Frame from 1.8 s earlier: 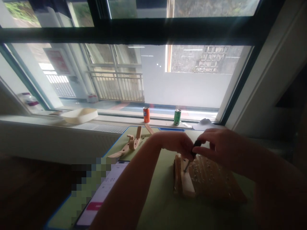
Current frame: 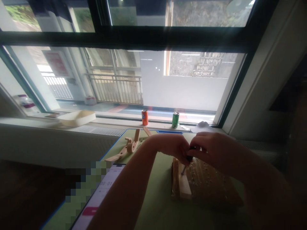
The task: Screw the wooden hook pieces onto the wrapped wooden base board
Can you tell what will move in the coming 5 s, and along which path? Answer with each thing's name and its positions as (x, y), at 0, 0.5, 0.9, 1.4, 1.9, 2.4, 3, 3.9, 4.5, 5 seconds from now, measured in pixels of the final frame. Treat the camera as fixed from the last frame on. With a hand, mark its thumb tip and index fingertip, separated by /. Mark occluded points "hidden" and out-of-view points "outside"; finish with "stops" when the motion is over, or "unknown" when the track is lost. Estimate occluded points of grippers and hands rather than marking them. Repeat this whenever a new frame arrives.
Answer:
left hand: (189, 167)/(192, 162) (189, 168)/(191, 163) (187, 170)/(189, 163) (188, 171)/(191, 166) (185, 164)/(190, 162) (188, 171)/(193, 168) (183, 168)/(190, 166) (183, 166)/(189, 163) (183, 155)/(185, 153) (182, 170)/(190, 166)
right hand: (192, 151)/(196, 152) (191, 153)/(197, 155) (190, 152)/(191, 158) (194, 150)/(189, 153) (190, 154)/(187, 154) (190, 154)/(191, 154) (189, 154)/(191, 160) (188, 150)/(188, 151) (188, 152)/(188, 152) (183, 147)/(195, 157)

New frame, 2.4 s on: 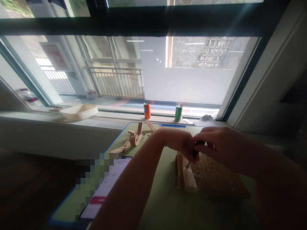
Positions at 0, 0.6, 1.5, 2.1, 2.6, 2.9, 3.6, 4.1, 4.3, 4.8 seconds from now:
black-handled screwdriver: (194, 153) (192, 153) (189, 150) (189, 152) (191, 154) (192, 156) (196, 157) (249, 171) (223, 160) (190, 154)
left hand: (192, 165)/(197, 162) (188, 162)/(194, 160) (188, 161)/(194, 157) (188, 149)/(190, 147) (187, 164)/(195, 161) (190, 164)/(197, 165) (187, 150)/(188, 141) (180, 144)/(178, 142) (176, 143)/(177, 143) (184, 155)/(185, 149)
right hand: (195, 148)/(196, 148) (195, 148)/(196, 154) (193, 144)/(193, 145) (193, 146)/(193, 145) (188, 141)/(200, 151) (193, 148)/(195, 151) (194, 142)/(204, 152) (248, 134)/(261, 156) (219, 132)/(231, 151) (184, 138)/(196, 145)

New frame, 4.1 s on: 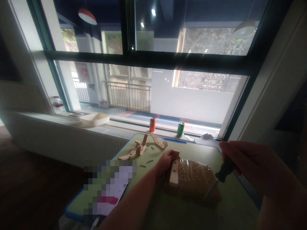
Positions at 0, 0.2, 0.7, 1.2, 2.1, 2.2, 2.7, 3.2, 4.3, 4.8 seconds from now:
black-handled screwdriver: (222, 174) (205, 167) (182, 161) (179, 162) (179, 162) (180, 164) (181, 165) (185, 142) (170, 147) (208, 150)
wooden hook piece: (159, 142) (159, 142) (159, 142) (159, 142) (159, 142) (159, 142) (159, 142) (159, 142) (158, 143) (190, 138)
left hand: (180, 157)/(179, 155) (177, 156)/(177, 156) (183, 168)/(185, 162) (184, 165)/(185, 164) (183, 165)/(185, 162) (183, 165)/(185, 162) (183, 165)/(185, 162) (173, 160)/(177, 157) unknown
right hand: (220, 148)/(231, 165) (205, 146)/(215, 162) (183, 150)/(192, 157) (176, 153)/(186, 159) (184, 156)/(186, 160) (183, 157)/(194, 165) (184, 156)/(187, 162) (193, 135)/(192, 140) (163, 139)/(164, 138) (198, 136)/(197, 138)

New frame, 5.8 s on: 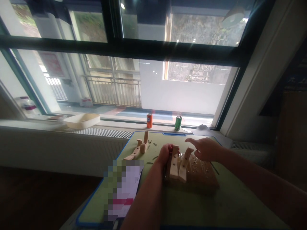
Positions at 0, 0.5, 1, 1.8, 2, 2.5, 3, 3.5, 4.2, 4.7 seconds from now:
black-handled screwdriver: (211, 165) (206, 172) stops
left hand: (175, 148)/(179, 150) (177, 149)/(180, 151) (180, 152)/(181, 150) (182, 152)/(182, 151) (182, 152)/(182, 151) (182, 153)/(183, 151) (183, 154)/(182, 152) (176, 152)/(182, 148) (158, 158)/(154, 155) unknown
right hand: (197, 151)/(186, 141) (184, 150)/(187, 153) (185, 150)/(185, 153) (187, 151)/(186, 154) (187, 150)/(186, 154) (186, 150)/(186, 154) (186, 151)/(186, 155) (193, 152)/(188, 152) (194, 151)/(189, 149) (194, 151)/(188, 149)

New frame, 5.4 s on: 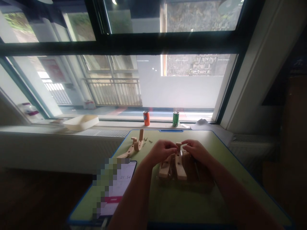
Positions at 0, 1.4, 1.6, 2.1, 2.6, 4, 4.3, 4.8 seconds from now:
black-handled screwdriver: (196, 168) (196, 168) (196, 168) (196, 168) (196, 168) (183, 137) (181, 139) (180, 139)
left hand: (178, 150)/(179, 150) (179, 153)/(180, 154) (180, 153)/(180, 154) (180, 153)/(180, 154) (179, 154)/(179, 155) (178, 155)/(178, 156) stops
right hand: (185, 147)/(181, 144) (181, 147)/(180, 150) (181, 147)/(180, 150) (180, 151)/(180, 151) (178, 150)/(178, 150) (184, 135)/(180, 133) (180, 137)/(177, 135) (178, 136)/(176, 135)

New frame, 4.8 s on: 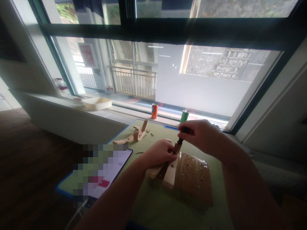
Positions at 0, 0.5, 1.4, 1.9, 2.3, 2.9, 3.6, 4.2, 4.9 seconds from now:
black-handled screwdriver: (181, 139) (181, 139) (180, 139) (181, 139) (176, 137) (177, 136) (180, 139) (186, 143) (184, 143)
right hand: (180, 135)/(179, 132) (182, 133)/(181, 133) (182, 129)/(180, 131) (183, 130)/(183, 134) (177, 131)/(171, 122) (176, 130)/(178, 129) (184, 131)/(183, 132) (189, 133)/(198, 140) (188, 135)/(192, 138)

